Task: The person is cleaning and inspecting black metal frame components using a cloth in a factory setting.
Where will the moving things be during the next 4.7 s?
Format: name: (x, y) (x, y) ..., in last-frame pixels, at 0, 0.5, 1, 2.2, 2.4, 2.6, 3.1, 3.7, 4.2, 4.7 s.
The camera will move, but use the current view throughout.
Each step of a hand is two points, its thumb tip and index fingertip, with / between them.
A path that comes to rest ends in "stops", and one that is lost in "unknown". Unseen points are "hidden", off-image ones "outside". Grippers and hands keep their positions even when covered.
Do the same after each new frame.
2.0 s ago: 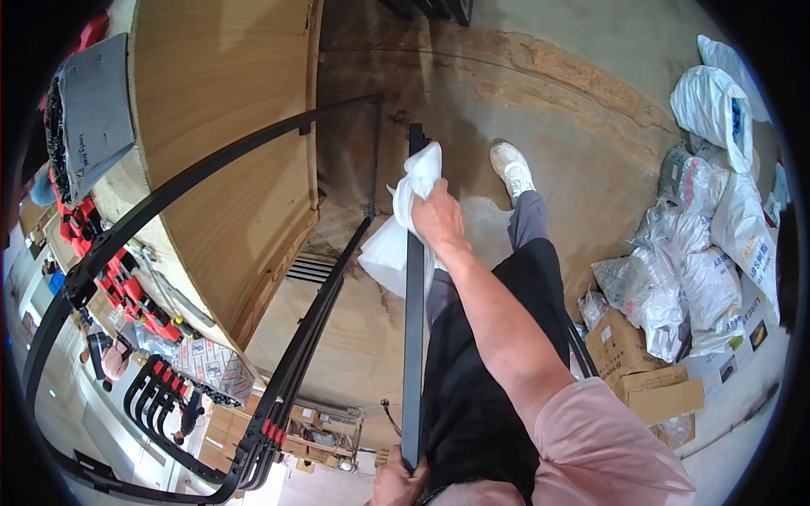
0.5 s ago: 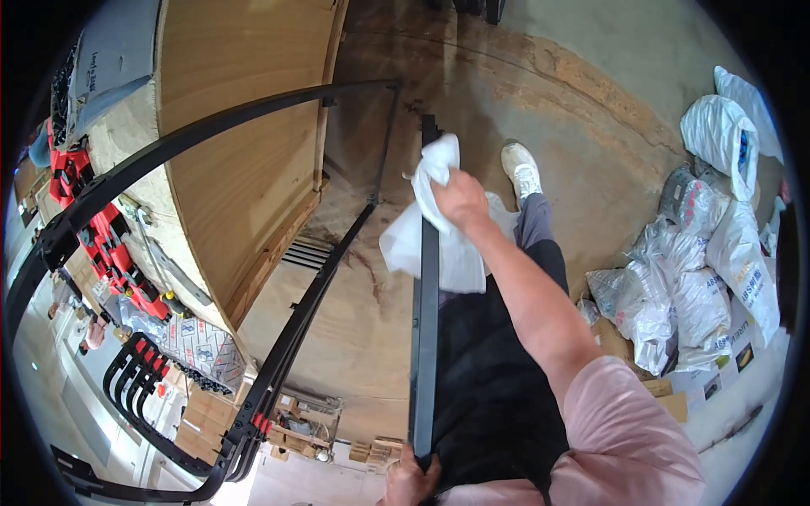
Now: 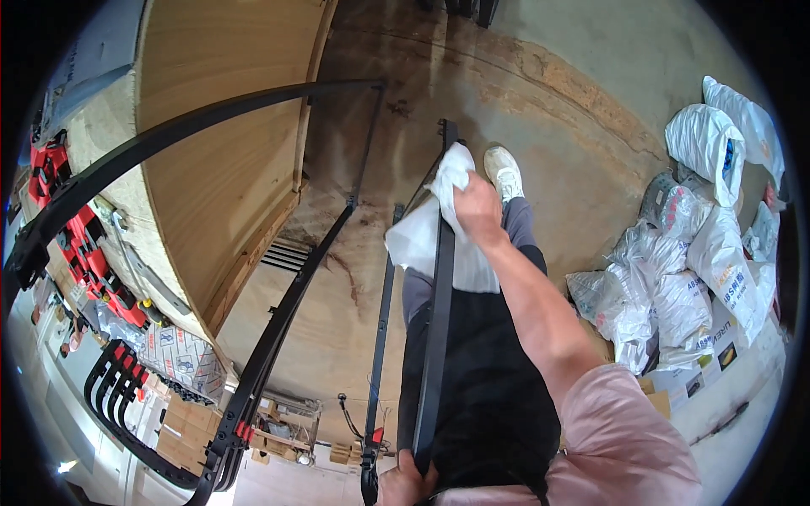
white cloth: (439, 221) (452, 223) (511, 291) (464, 225) (465, 228) (450, 226) (428, 203) (433, 186) (427, 175) (435, 202)
right hand: (450, 184)/(462, 178) (458, 199)/(464, 185) (544, 242)/(531, 236) (483, 214)/(484, 212) (508, 215)/(476, 217) (474, 218)/(484, 223) (468, 187)/(481, 194) (457, 171)/(461, 171) (453, 144)/(463, 147) (447, 189)/(454, 190)

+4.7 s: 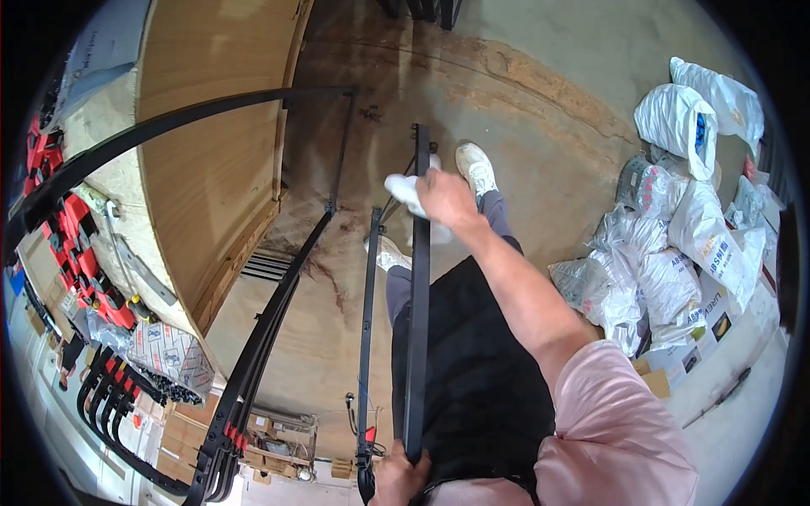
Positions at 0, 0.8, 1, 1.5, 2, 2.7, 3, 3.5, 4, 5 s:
white cloth: (411, 196) (525, 343) (574, 391) (699, 348) (711, 283) (709, 384) outside (372, 475) (369, 394) (331, 309)
black treadmill frame with console: (416, 335) (403, 343) (431, 337) (459, 330) (425, 353) (428, 387) (401, 439) (380, 439) (375, 398) (380, 283)
flat metal scraper blade: (152, 281) (152, 281) (152, 281) (152, 281) (152, 281) (152, 281) (152, 281) (152, 281) (255, 257) (521, 218)
left hand: (426, 453)/(402, 451) (386, 484)/(376, 486) (391, 486)/(381, 488) (399, 486)/(390, 480) (381, 480)/(369, 479) (397, 471)/(382, 453) (409, 478)/(346, 441) (395, 466)/(378, 441) (384, 422)/(369, 401) (337, 335)/(329, 328)
right hand: (422, 181)/(429, 183) (554, 353)/(538, 277) (615, 386)/(590, 353) (743, 339)/(734, 289) (748, 276)/(741, 235) (757, 378)/(757, 340) outside (351, 502)/(328, 483) (174, 239)/(178, 190) (536, 222)/(543, 228)

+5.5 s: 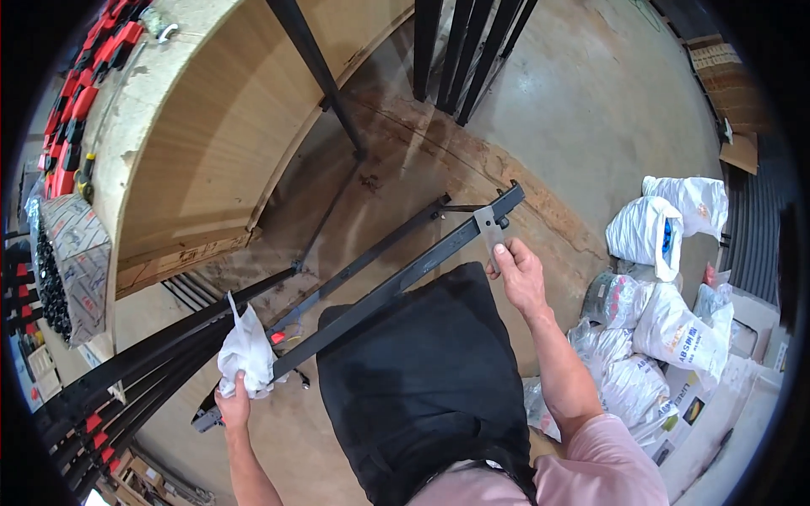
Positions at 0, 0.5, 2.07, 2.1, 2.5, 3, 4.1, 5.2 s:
white cloth: (246, 353) (243, 341) (314, 288) stops
black treadmill frame with console: (354, 314) (354, 303) (368, 296) stops
flat metal scraper blade: (491, 235) (492, 229) (452, 251) (453, 248) (469, 249) (458, 255) (458, 261) (492, 240)
left hand: (242, 374)/(241, 378) (241, 370)/(238, 363) (308, 325)/(295, 314) stops
right hand: (499, 244)/(496, 259) (500, 241)/(505, 254) (470, 260)/(481, 267) (472, 259)/(483, 266) (474, 267)/(484, 275) (474, 267)/(485, 275) (471, 277)/(481, 283) (489, 262)/(499, 267)

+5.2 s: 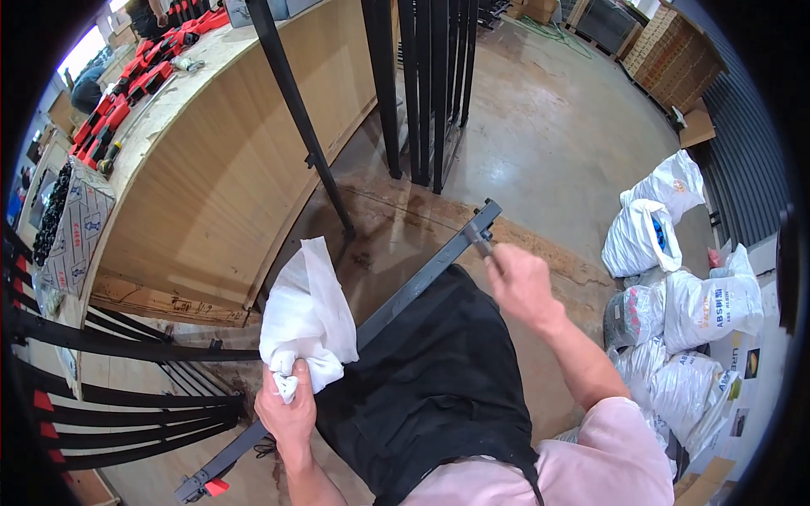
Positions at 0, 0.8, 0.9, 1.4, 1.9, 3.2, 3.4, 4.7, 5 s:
white cloth: (306, 321) (317, 310) (307, 310) (306, 314) (499, 181) hidden hidden hidden hidden
black treadmill frame with console: (367, 331) (307, 385) (303, 384) (308, 385) (347, 384) outside hidden hidden hidden
flat metal scraper blade: (480, 243) (394, 246) (317, 202) (166, 100) (166, 100) hidden hidden hidden hidden
left hand: (301, 362)/(285, 355) (313, 352)/(292, 351) (307, 351)/(287, 351) (314, 363)/(290, 353) (315, 425)/(290, 419) outside unknown
right hand: (484, 270)/(496, 273) (411, 252)/(422, 264) (328, 209)/(342, 224) (321, 361)/(276, 343) (543, 218)/(549, 189) unknown

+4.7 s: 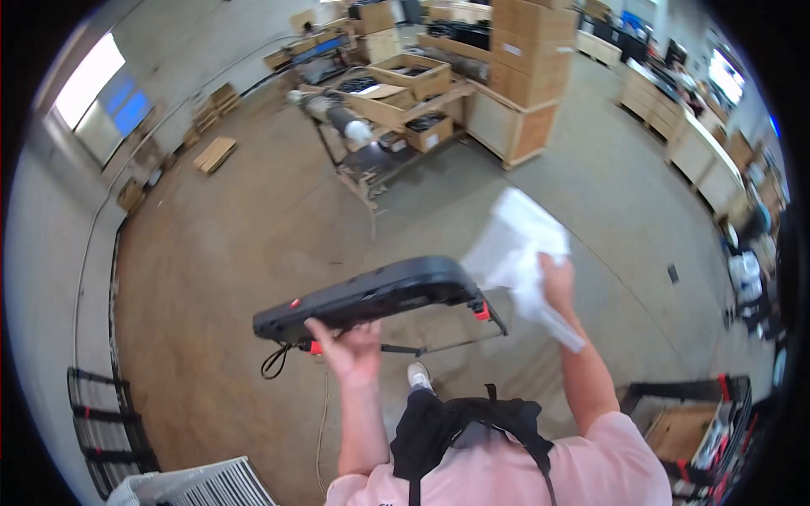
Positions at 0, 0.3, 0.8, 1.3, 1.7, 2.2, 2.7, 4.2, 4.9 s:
white cloth: (521, 253) (551, 317) (492, 254) (473, 228) (472, 218) (519, 205) (561, 198) (643, 140) (647, 121)
black treadmill frame with console: (377, 306) (319, 243) (283, 188) (307, 159) (325, 149) (343, 101) stops
left hand: (309, 326)/(336, 298) (300, 228)/(318, 223) (259, 168)/(274, 172) (289, 133)/(302, 141) (307, 118)/(317, 128) (332, 92)/(329, 101) (450, 101)/(446, 104) (585, 116)/(582, 119) (595, 106)/(592, 108)
right hand: (536, 265)/(536, 261) (573, 320)/(577, 318) (500, 252)/(508, 253) (484, 231)/(495, 239) (479, 227)/(493, 245) (519, 213)/(530, 228) (561, 211)/(568, 223) (643, 148)/(648, 155) (646, 127)/(650, 132)

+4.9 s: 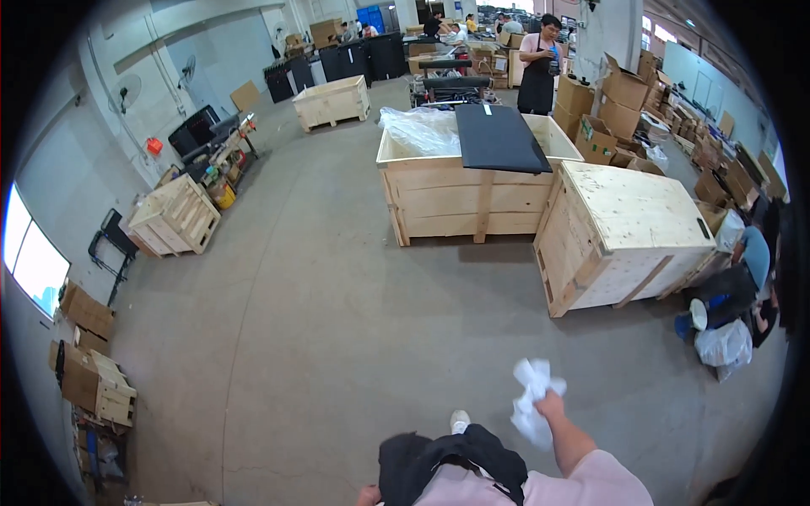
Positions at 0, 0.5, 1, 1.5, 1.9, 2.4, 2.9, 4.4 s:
white cloth: (535, 400) (486, 214) (459, 87) (449, 122) (430, 128) hidden hidden hidden
left hand: (381, 479)/(379, 484) (394, 373)/(396, 380) (364, 278)/(367, 283) (419, 322)/(428, 337) (436, 324)/(439, 332) (498, 345)/(505, 342) (527, 374)/(527, 368) outside
right hand: (536, 406)/(547, 397) (494, 220)/(503, 211) (459, 97)/(467, 93) (453, 133)/(450, 132) (427, 148)/(427, 150) (406, 259)/(408, 256) (377, 346)/(377, 343) outside

